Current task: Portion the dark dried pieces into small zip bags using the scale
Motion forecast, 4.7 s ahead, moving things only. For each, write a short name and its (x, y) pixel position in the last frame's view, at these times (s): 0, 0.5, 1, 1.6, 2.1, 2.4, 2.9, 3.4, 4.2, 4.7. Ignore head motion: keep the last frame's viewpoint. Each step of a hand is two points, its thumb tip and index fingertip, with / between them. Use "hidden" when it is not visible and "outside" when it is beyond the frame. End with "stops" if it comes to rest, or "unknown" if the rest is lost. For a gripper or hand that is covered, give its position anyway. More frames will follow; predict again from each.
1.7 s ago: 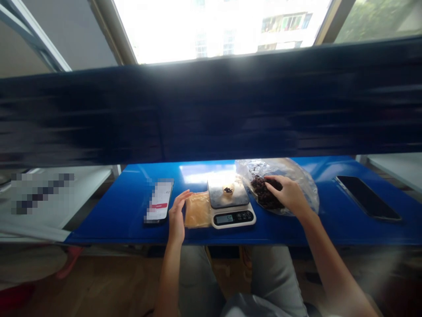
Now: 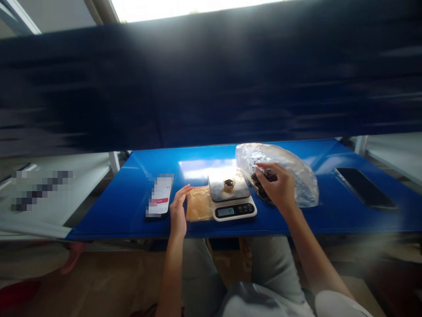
right hand: (257, 170)/(255, 166) (270, 179)/(271, 173) (274, 177)/(272, 175) (272, 178)/(272, 176) (271, 182)/(276, 175) (272, 182)/(275, 177) (276, 183)/(283, 174) (274, 185)/(275, 181) (275, 185)/(277, 184) (274, 186)/(277, 186)

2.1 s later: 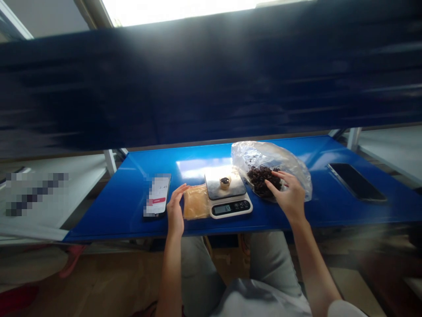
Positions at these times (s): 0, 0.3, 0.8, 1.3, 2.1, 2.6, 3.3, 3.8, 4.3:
dark dried piece: hidden hidden hidden hidden (271, 183) (271, 184) (238, 175) (227, 178) (224, 182)
right hand: (267, 179)/(272, 172) (268, 179)/(271, 174) (272, 180)/(278, 171) (270, 182)/(271, 178) (271, 182)/(273, 181) (270, 183)/(273, 183) (240, 177)/(238, 175) (230, 181)/(226, 178) (228, 185)/(224, 181)

